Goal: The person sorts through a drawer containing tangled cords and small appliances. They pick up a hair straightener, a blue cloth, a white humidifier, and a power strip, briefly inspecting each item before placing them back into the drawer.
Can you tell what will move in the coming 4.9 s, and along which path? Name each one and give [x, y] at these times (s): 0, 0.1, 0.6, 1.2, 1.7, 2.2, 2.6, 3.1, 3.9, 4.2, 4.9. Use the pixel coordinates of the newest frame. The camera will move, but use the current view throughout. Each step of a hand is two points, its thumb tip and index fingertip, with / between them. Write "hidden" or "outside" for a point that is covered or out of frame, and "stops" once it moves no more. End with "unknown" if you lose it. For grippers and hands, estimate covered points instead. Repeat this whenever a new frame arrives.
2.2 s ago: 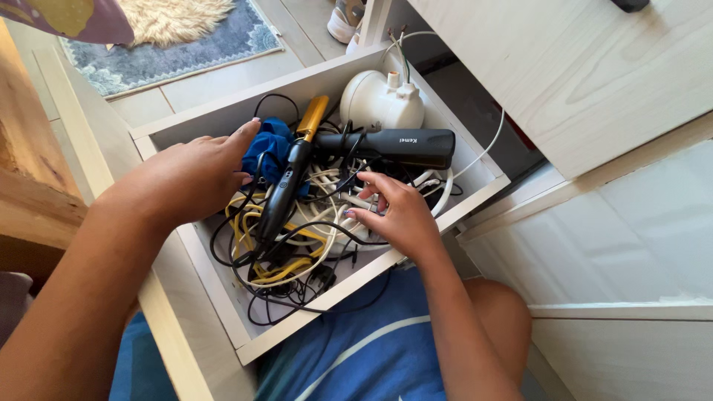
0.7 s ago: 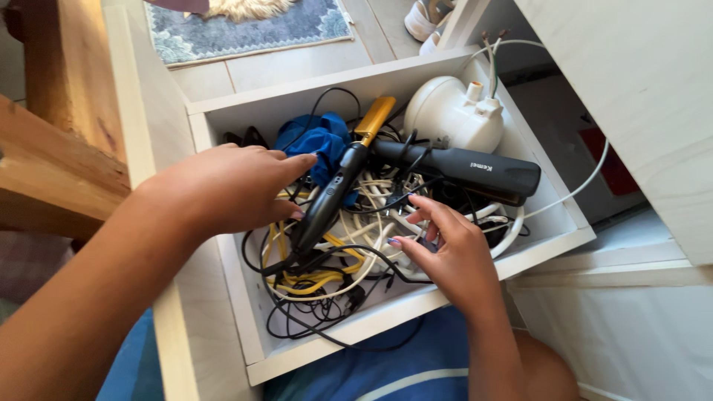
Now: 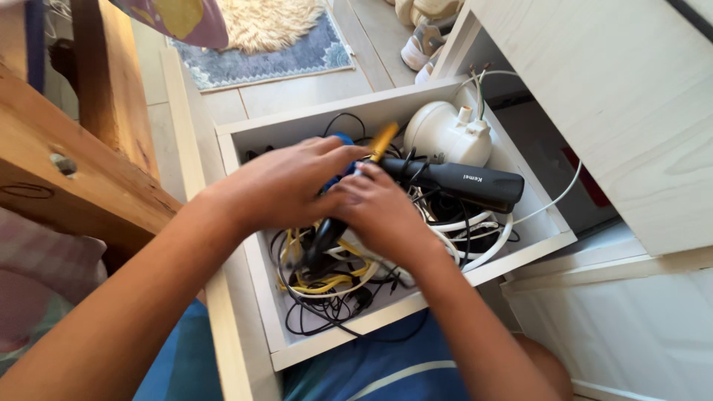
black hot comb with gold teeth: [348, 204] [356, 190] [305, 113] [325, 128] [321, 144] [309, 161] [322, 150] [321, 152] [342, 175] [329, 164] [322, 145]
black Kemei hair straightener: [451, 180] [451, 180] [409, 151] [425, 261] stops
left hand: [353, 201]/[371, 147] [363, 221]/[364, 138] [303, 117]/[308, 104] [324, 69]/[342, 75] [264, 57]/[278, 87] [312, 68]/[293, 93] [175, 54]/[231, 91] [205, 57]/[241, 95] [316, 90]/[312, 109] [248, 85]/[271, 109] [160, 55]/[230, 89]
right hand: [346, 214]/[325, 205] [354, 205]/[345, 192] [389, 177]/[415, 122] [317, 158]/[368, 85] [339, 231]/[354, 162] [361, 148]/[385, 153] [352, 207]/[339, 230] [318, 215]/[301, 225] [393, 160]/[384, 171] [321, 218]/[328, 168] [332, 229]/[320, 223]

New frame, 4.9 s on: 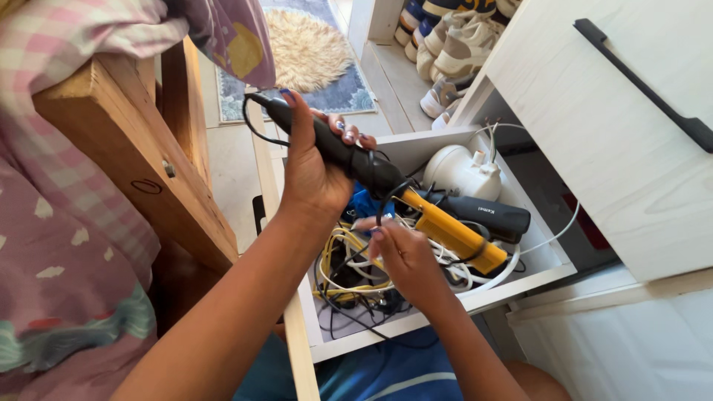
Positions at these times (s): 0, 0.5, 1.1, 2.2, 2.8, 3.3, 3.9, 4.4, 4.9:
black hot comb with gold teeth: [373, 170] [396, 159] [379, 178] [373, 182] [367, 171] [394, 172] [371, 175] [591, 99] [403, 154]
left hand: [288, 102]/[319, 126] [328, 92]/[351, 124] [403, 109]/[378, 122] [333, 96]/[332, 111] [348, 90]/[342, 104] [291, 91]/[318, 117] [360, 93]/[350, 108] [554, 129]/[527, 65] [319, 101]/[341, 118]
right hand: [378, 233]/[364, 231] [400, 213]/[380, 192] [433, 137]/[424, 142] [375, 228]/[368, 221] [395, 235]/[387, 189] [364, 270]/[356, 282] [394, 230]/[376, 225] [516, 178]/[471, 173] [385, 203]/[382, 168]

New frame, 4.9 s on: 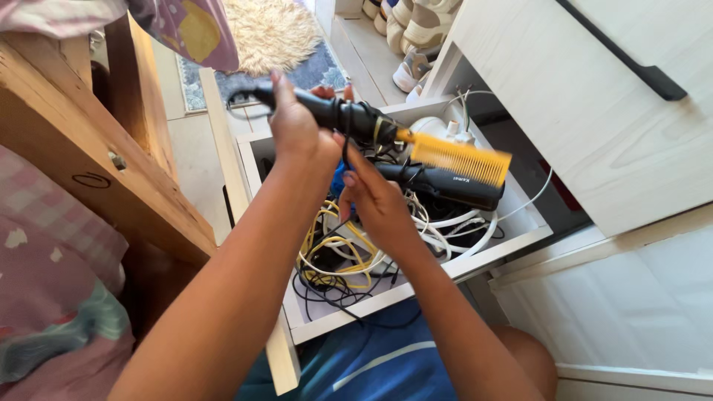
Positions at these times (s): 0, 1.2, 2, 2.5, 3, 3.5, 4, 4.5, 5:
black hot comb with gold teeth: [368, 125] [356, 153] [325, 62] [370, 47] [380, 178] [355, 162] [389, 186] [447, 299] [374, 388]
left hand: [272, 74]/[299, 91] [310, 77]/[328, 100] [263, 107]/[269, 126] [367, 108]/[298, 83] [408, 153]/[405, 170] [379, 149]/[353, 162] [401, 139]/[368, 161] [306, 87]/[308, 121] [371, 192]/[341, 155]
right hand: [348, 176]/[343, 140] [359, 175]/[389, 135] [333, 80]/[326, 49] [360, 78]/[383, 27] [413, 154]/[392, 155] [358, 212]/[385, 160] [371, 223]/[391, 176] [442, 336]/[442, 275] outside/[347, 369]

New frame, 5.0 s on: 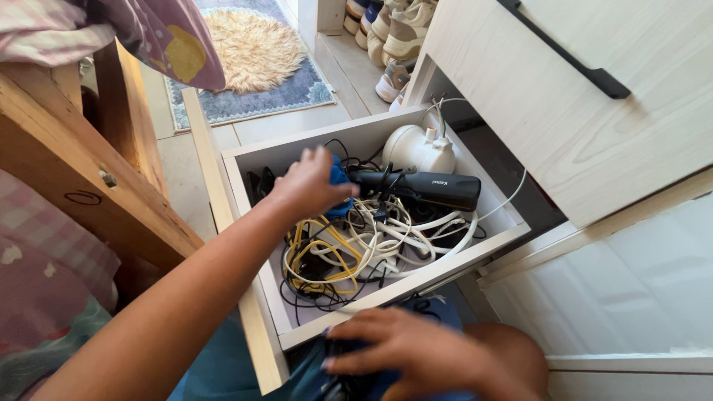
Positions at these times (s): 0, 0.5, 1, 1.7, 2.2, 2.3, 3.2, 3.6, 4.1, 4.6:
black hot comb with gold teeth: [351, 368] [369, 376] stops
black Kemei hair straightener: [418, 185] [418, 185] [418, 185] [422, 170] [409, 164] [400, 160] [351, 148] [354, 146] [369, 169] [403, 199]
tangled yellow cable: [321, 254] [326, 262] [351, 172] [325, 240] [300, 252] stops
left hand: [355, 197]/[326, 164] [321, 269]/[308, 251] [343, 137]/[338, 136] [345, 204]/[321, 172] [401, 166]/[335, 88] [381, 146]/[342, 106] [384, 167]/[362, 149] [376, 163]/[365, 135] [395, 174]/[365, 143] [248, 59]/[257, 75]
right hand: outside/[338, 367] [351, 222]/[345, 195] [416, 179]/[410, 169] [448, 202]/[460, 173] [428, 210]/[455, 173] [412, 211]/[434, 181] [364, 206]/[391, 179] [354, 200]/[388, 108] [378, 147]/[417, 82] [473, 154]/[483, 133]

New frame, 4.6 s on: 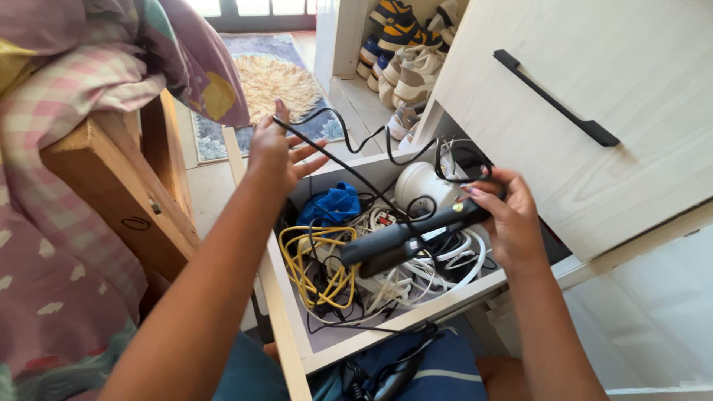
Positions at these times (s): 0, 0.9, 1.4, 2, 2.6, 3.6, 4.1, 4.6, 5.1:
black Kemei hair straightener: [414, 231] [536, 191] [404, 192] [366, 200] [338, 193] [354, 185] [373, 267] [393, 223] [375, 199]
left hand: [281, 104]/[285, 116] [317, 237]/[320, 201] [418, 211]/[409, 191] [376, 169]/[365, 164] [326, 114]/[323, 133] [279, 116]/[282, 129] [342, 140]/[341, 168] [301, 132]/[306, 155] [288, 121]/[299, 146]
right hand: [479, 191]/[488, 173] outside/[708, 166] [463, 146]/[455, 152] [466, 167]/[469, 169] [405, 171]/[400, 173] [367, 252]/[360, 283] [389, 201]/[395, 223] [363, 232]/[358, 247] [360, 249]/[354, 279]

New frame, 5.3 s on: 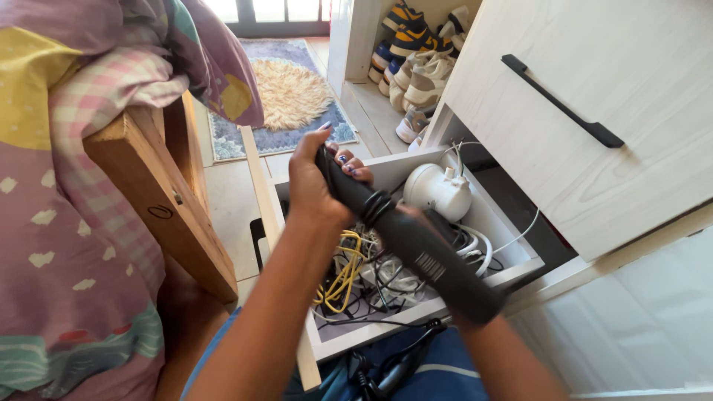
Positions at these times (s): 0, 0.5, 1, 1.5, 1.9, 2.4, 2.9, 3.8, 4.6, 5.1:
black Kemei hair straightener: [396, 226] [399, 198] [376, 196] [333, 206] [370, 228] [393, 197] [349, 229] [414, 195] [370, 246] [390, 208]
left hand: [324, 124]/[325, 147] [317, 111]/[321, 133] [309, 116]/[312, 132] [336, 118]/[326, 133] [336, 117]/[336, 130] [307, 129]/[319, 146] [364, 141]/[353, 153] [313, 126]/[329, 154] [390, 151]/[382, 160] [396, 128]/[384, 145]
right hand: [389, 207]/[380, 221] [367, 253]/[364, 264] [347, 269]/[343, 294] [431, 211]/[419, 222] [385, 201]/[385, 216] [365, 245]/[352, 265] [379, 217]/[388, 226] [367, 243]/[369, 257] [420, 226]/[409, 215] [437, 248]/[438, 223]

